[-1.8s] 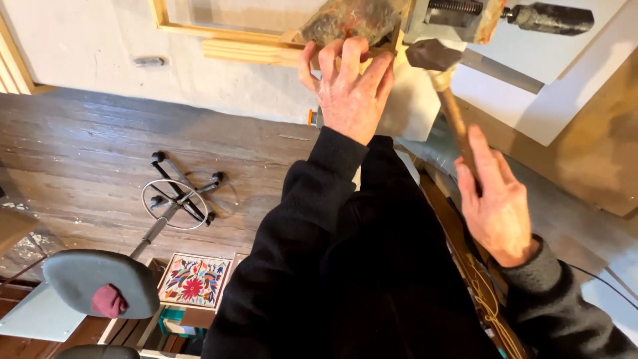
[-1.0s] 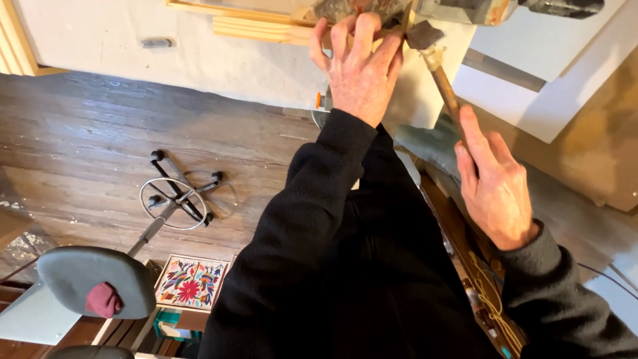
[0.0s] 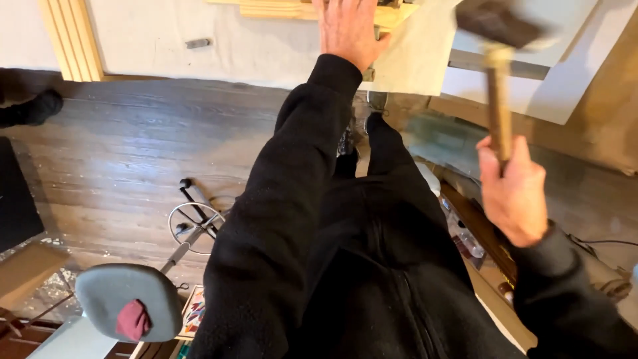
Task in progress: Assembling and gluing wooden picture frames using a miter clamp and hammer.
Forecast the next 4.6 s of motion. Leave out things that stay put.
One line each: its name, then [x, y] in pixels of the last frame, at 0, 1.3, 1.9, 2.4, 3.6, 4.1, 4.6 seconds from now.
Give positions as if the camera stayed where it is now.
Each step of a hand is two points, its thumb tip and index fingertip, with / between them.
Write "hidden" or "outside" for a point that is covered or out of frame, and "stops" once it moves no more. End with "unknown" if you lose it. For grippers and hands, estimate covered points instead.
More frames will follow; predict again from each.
wooden-handled hammer: [497, 75] [459, 36] [434, 46] [477, 25] hidden hidden hidden
black clamp screw handle: outside outside outside outside outside [524, 7] outside
black clamp screw handle: hidden hidden hidden hidden [370, 132] [356, 146] [355, 151]
right hand: [486, 151]/[488, 144] [458, 111]/[469, 109] [455, 107]/[467, 105] [486, 86]/[496, 85] [497, 2]/outside outside/[531, 24] [521, 5]/outside

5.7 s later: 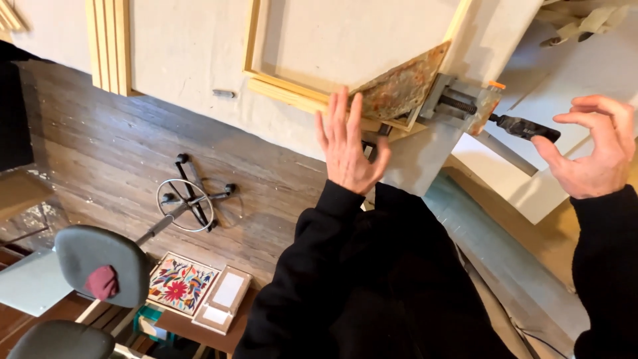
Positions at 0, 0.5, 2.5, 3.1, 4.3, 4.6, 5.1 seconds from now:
wooden picture frame: [354, 48] [351, 24] outside outside [339, 4] stops
mottled triangular slab: [404, 90] [380, 58] [352, 23] stops
yellow and black utility knife: hidden hidden outside outside [379, 192] [389, 179] [385, 191]
left hand: [379, 132]/[350, 91] [372, 102]/[341, 36] outside outside/[452, 6] [350, 181]/[361, 142] [344, 140]/[364, 126] [347, 141]/[364, 128]
right hand: [541, 138]/[566, 130] [511, 71]/[533, 54] [269, 74]/[298, 51] [292, 60]/[292, 37] [375, 173]/[392, 151] [392, 157]/[402, 141] [394, 165]/[396, 145]

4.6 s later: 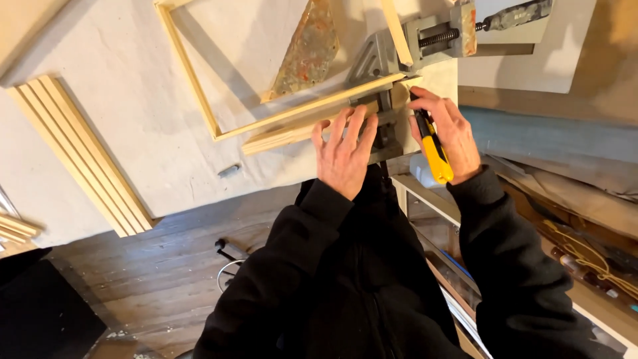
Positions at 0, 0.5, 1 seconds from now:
yellow and black utility knife: [430, 140] [434, 152] [444, 135]

